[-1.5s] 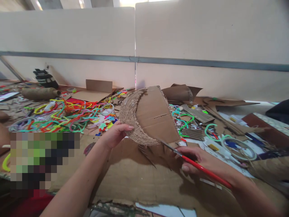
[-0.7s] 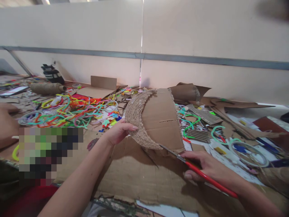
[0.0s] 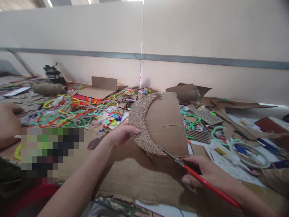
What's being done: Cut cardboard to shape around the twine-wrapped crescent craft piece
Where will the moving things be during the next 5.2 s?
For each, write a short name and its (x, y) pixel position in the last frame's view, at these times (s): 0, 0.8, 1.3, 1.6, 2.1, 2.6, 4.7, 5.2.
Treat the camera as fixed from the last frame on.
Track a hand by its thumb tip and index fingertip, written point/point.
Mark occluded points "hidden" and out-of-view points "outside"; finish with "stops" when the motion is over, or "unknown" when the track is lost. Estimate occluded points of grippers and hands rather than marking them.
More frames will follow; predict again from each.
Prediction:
twine-wrapped crescent on cardboard backing: (155, 124) (157, 123) (159, 122) (158, 123) (159, 121) (157, 122) (150, 112) (160, 121)
scissors with red and yellow handles: (190, 171) (188, 172) (191, 173) (190, 173) (194, 173) (188, 173) (197, 166) (196, 171)
left hand: (141, 133)/(144, 125) (140, 132)/(143, 123) (141, 133)/(145, 123) (141, 132)/(144, 122) (141, 132)/(144, 123) (140, 131)/(142, 128) (135, 124)/(136, 121) (144, 131)/(146, 126)
right hand: (181, 181)/(170, 165) (185, 184)/(164, 170) (191, 185)/(175, 178) (188, 186)/(174, 177) (194, 183)/(171, 168) (185, 183)/(175, 178) (204, 174)/(181, 167) (196, 176)/(178, 173)

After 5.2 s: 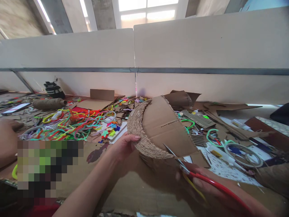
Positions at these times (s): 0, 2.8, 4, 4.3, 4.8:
twine-wrapped crescent on cardboard backing: (156, 129) (165, 132) (145, 139) (152, 153) (153, 156)
scissors with red and yellow handles: (192, 175) hidden (216, 187) (208, 198) (199, 204)
left hand: (141, 140)/(143, 135) (144, 144)/(149, 137) (127, 141)/(130, 134) (132, 149)/(138, 140) (132, 150)/(137, 143)

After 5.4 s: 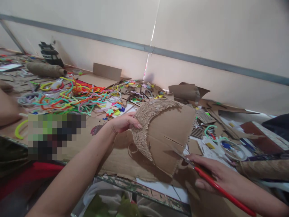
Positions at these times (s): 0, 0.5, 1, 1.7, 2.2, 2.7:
twine-wrapped crescent on cardboard backing: (159, 134) (162, 138) (161, 140) (169, 133) (160, 110) (158, 113)
scissors with red and yellow handles: (201, 173) (198, 176) (191, 177) (218, 190) (192, 160) (192, 160)
left hand: (139, 129)/(144, 122) (142, 134)/(147, 127) (141, 134)/(145, 128) (140, 128)/(149, 120) (145, 119)/(146, 109) (154, 124)/(154, 114)
right hand: (194, 183)/(182, 163) (192, 186)/(183, 179) (187, 188)/(182, 188) (199, 189)/(182, 184) unknown

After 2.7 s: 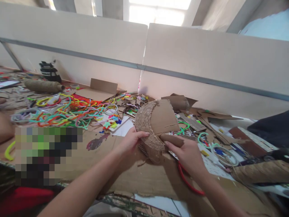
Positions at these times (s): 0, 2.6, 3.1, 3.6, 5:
twine-wrapped crescent on cardboard backing: (154, 124) (144, 122) (147, 125) (148, 126) (149, 126)
scissors with red and yellow handles: (184, 172) (177, 164) (168, 166) (166, 165) (167, 160)
corrugated cardboard offcut: (173, 141) (187, 135) stops
left hand: (150, 136)/(150, 126) (134, 134)/(136, 128) (135, 136)/(138, 127) (135, 136)/(138, 128) (139, 138)/(141, 130)
right hand: (165, 142)/(162, 138) (190, 175)/(168, 161) (179, 178)/(161, 161) (173, 174)/(158, 162) (167, 171)/(152, 161)

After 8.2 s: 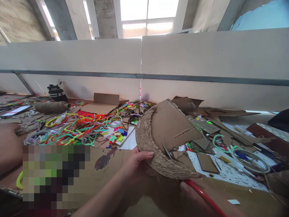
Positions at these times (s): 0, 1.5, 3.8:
twine-wrapped crescent on cardboard backing: (163, 137) (161, 139) (140, 122)
scissors with red and yellow handles: hidden (187, 184) (194, 171)
left hand: (154, 155)/(154, 145) (157, 158)/(157, 150) (141, 141)/(138, 135)

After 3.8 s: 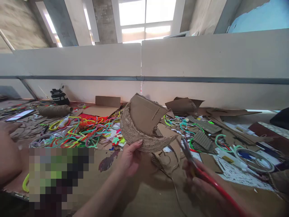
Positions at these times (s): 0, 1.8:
scissors with red and yellow handles: (197, 171) (202, 195)
left hand: (144, 142)/(140, 136) (136, 139)/(133, 134)
right hand: (189, 173)/(182, 168) (200, 206)/(186, 188)

